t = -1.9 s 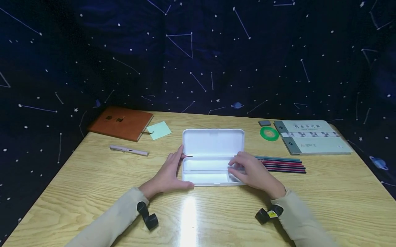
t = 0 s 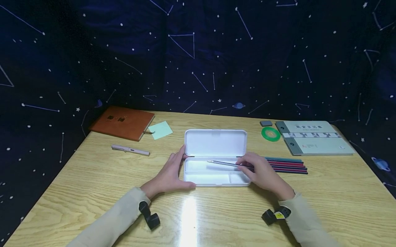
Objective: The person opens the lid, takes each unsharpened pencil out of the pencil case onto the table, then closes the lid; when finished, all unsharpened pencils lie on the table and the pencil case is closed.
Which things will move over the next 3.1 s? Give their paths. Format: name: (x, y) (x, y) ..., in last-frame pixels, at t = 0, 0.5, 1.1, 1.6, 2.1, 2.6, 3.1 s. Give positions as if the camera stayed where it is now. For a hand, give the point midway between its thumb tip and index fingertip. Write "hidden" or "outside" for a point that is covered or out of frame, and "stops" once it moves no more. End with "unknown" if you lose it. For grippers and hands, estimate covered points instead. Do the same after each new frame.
dark unsharpened pencil: (235, 165) (277, 172) (280, 176) (280, 173) stops
right hand: (241, 166) (283, 173) (286, 176) (280, 168) (254, 143) (253, 140) (251, 167)

